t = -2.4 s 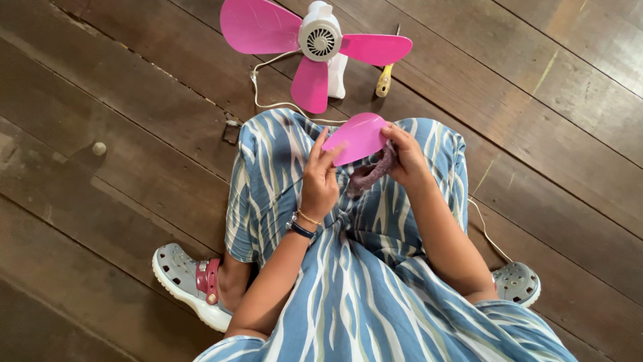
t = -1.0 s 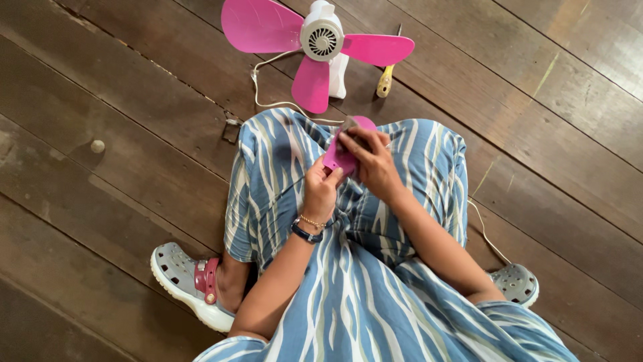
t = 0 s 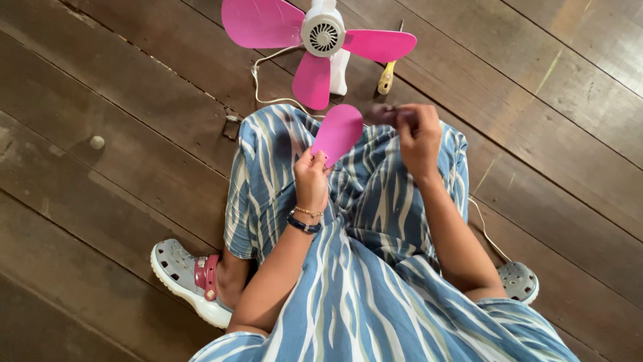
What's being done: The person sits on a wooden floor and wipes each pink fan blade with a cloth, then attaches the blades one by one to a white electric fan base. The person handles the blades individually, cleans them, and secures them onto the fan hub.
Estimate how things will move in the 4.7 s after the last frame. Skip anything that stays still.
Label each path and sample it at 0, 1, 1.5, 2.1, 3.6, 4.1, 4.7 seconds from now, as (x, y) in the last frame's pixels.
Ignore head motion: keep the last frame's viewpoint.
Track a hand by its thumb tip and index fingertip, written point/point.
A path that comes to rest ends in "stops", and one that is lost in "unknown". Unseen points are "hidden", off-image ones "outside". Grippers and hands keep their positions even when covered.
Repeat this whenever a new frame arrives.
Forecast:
pink fan blade: (338, 134) (351, 134) (341, 141) (348, 141) (342, 143) (353, 144) (347, 147)
purple cleaning cloth: (390, 115) (328, 149) (384, 109) (375, 112) (355, 129) (376, 117) (359, 116)
left hand: (322, 151)/(328, 144) (330, 154)/(339, 145) (329, 154)/(335, 145) (328, 157)/(334, 146) (326, 160)/(333, 149) (332, 158)/(337, 149) (332, 158)/(338, 147)
right hand: (401, 119)/(402, 107) (348, 163)/(333, 140) (393, 123)/(389, 105) (385, 119)/(376, 98) (367, 146)/(357, 128) (383, 120)/(376, 107) (366, 130)/(357, 119)

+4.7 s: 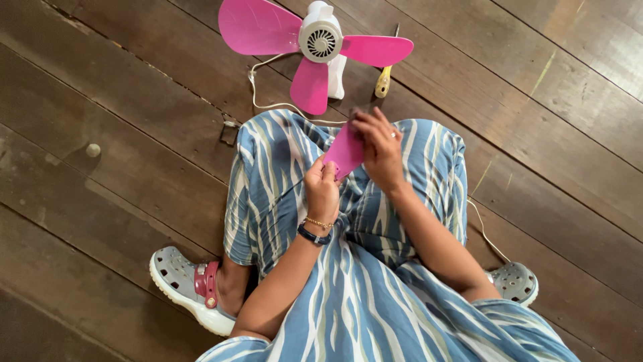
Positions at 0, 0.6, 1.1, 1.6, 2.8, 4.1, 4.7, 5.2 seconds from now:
pink fan blade: (346, 150) (345, 141) (355, 137) (343, 142) (344, 144) (393, 95) (391, 36) (393, 47)
purple cleaning cloth: (357, 120) (343, 137) (325, 154) (378, 110) (364, 115) hidden (386, 117) (386, 117)
white fan with pink blades: (320, 43) (320, 43) (320, 43) (320, 43) (320, 43) (320, 43) (316, 63) (317, 61)
left hand: (330, 161)/(336, 151) (323, 159)/(332, 149) (332, 164)/(340, 156) (325, 159)/(329, 147) (320, 158)/(328, 153) (344, 133)/(325, 107) (341, 73)/(311, 44) (332, 72)/(329, 37)
right hand: (364, 133)/(355, 122) (354, 154)/(345, 137) (341, 163)/(330, 147) (388, 115)/(376, 98) (374, 129)/(368, 113) (391, 115)/(384, 105) (389, 52)/(392, 38) (384, 51)/(390, 45)

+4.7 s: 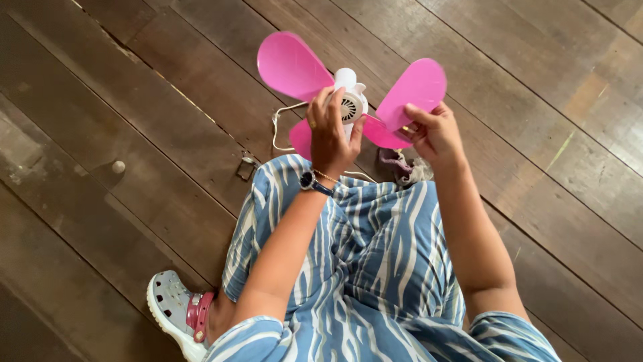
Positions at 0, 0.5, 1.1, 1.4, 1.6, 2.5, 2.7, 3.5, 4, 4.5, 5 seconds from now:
pink fan blade: (413, 94) (413, 103) (410, 101) (412, 102) (407, 103) (412, 101) (412, 105) (405, 117) stops
left hand: (365, 118)/(342, 90) (356, 117)/(358, 87) (358, 117)/(361, 87) (358, 117)/(362, 88) (359, 118)/(363, 89) (364, 121)/(323, 62) (364, 123)/(338, 79) (356, 129)/(338, 95) (361, 131)/(338, 108) (360, 133)/(319, 66) (355, 168)/(327, 129)
right hand: (410, 107)/(413, 95) (405, 105)/(411, 101) (402, 104)/(405, 101) (403, 104)/(406, 102) (399, 104)/(403, 102) (404, 105)/(410, 101) (412, 110)/(412, 104) (401, 123)/(398, 120) (402, 122)/(398, 117) (382, 129)/(397, 77) (353, 171)/(380, 125)

